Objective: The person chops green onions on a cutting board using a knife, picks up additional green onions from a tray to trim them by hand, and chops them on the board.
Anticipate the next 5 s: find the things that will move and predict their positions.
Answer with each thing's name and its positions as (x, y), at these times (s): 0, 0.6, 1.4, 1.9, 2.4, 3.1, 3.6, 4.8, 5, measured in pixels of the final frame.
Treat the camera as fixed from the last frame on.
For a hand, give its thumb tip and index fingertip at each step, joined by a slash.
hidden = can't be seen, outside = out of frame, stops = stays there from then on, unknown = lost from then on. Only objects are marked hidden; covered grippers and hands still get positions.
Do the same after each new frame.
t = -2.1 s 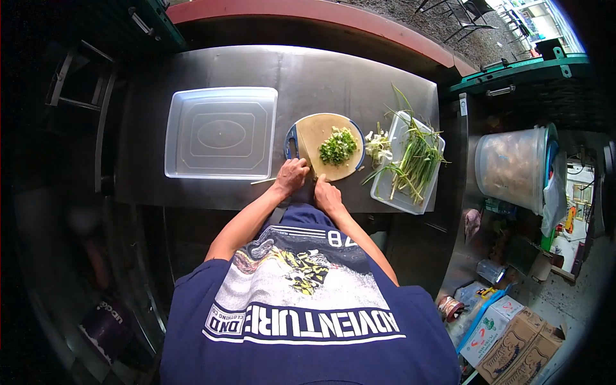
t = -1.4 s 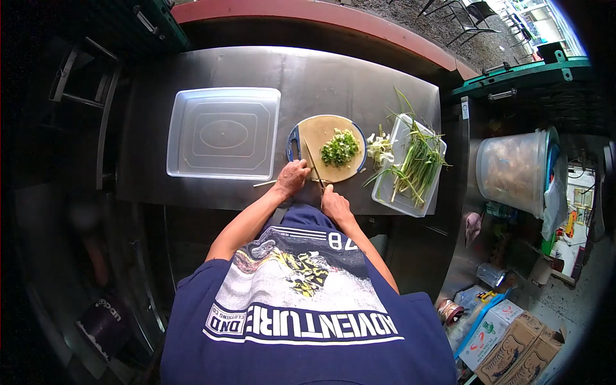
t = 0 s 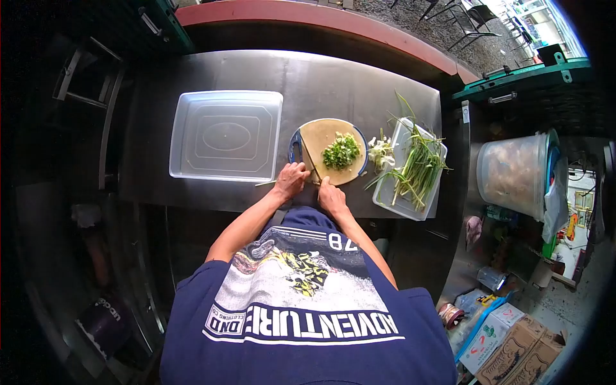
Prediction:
right hand: (324, 187)/(328, 183) (326, 192)/(329, 187) (329, 202)/(332, 198) (330, 198)/(333, 196) (323, 188)/(326, 181) (328, 199)/(331, 194) (326, 191)/(329, 186) (327, 198)/(330, 194) (323, 189)/(326, 181)

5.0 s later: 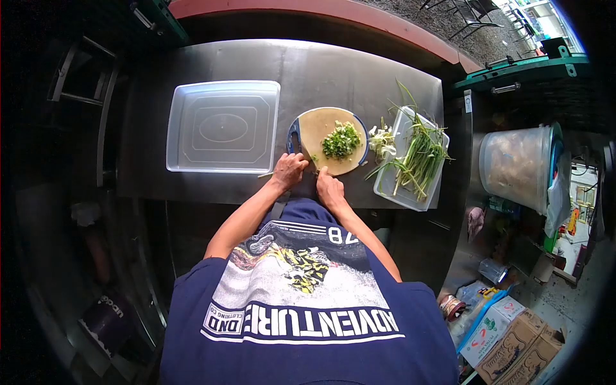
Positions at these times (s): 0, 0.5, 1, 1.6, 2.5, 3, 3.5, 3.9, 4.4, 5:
kitchen knife: (310, 156) (312, 161) (308, 156) (310, 161) (308, 159) (312, 160) (317, 157) (317, 163) (318, 166) (312, 152)
right hand: (322, 179)/(326, 171) (327, 187)/(330, 185) (321, 178)/(324, 170) (325, 184)/(327, 182) (322, 185)/(326, 181) (327, 187)/(331, 181) (324, 185)/(332, 181) (326, 190)/(333, 187) (330, 192)/(334, 190) (320, 177)/(327, 173)

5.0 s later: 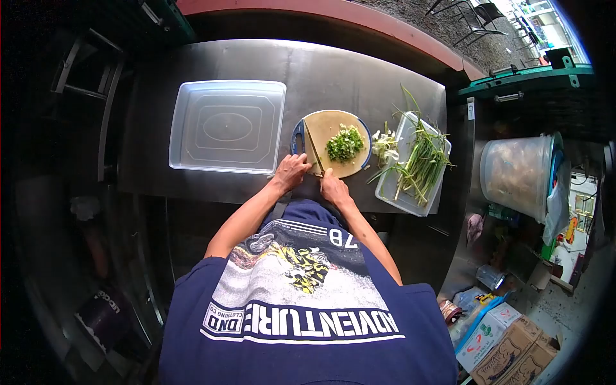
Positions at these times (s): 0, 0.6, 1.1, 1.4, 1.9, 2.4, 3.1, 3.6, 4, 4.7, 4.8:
kitchen knife: (316, 154) (320, 166) (316, 158) (321, 167) (315, 155) (319, 165) (321, 168) (315, 156) (320, 169) stops
right hand: (323, 180)/(330, 176) (328, 193)/(332, 190) (326, 184)/(331, 180) (332, 194)/(336, 191) (327, 181)/(330, 176) (330, 193)/(334, 189) (332, 196)/(336, 192) (326, 182)/(330, 175) (332, 197)/(336, 192) stops

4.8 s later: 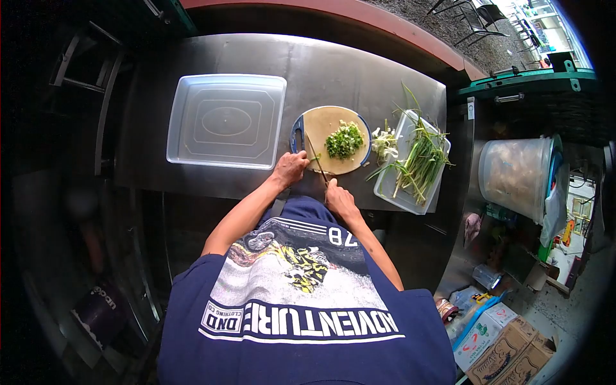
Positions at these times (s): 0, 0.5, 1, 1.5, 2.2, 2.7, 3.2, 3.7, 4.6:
kitchen knife: (319, 164) (311, 151) (314, 156) (315, 159) (314, 157) (309, 154) (315, 162) (310, 155) (309, 155)
right hand: (331, 191)/(335, 188) (323, 176)/(327, 171) (325, 184)/(329, 179) (326, 186)/(331, 181) (327, 184)/(330, 180) (323, 177)/(326, 170) (327, 188)/(331, 185) (322, 179)/(326, 171) (324, 179)/(327, 175)

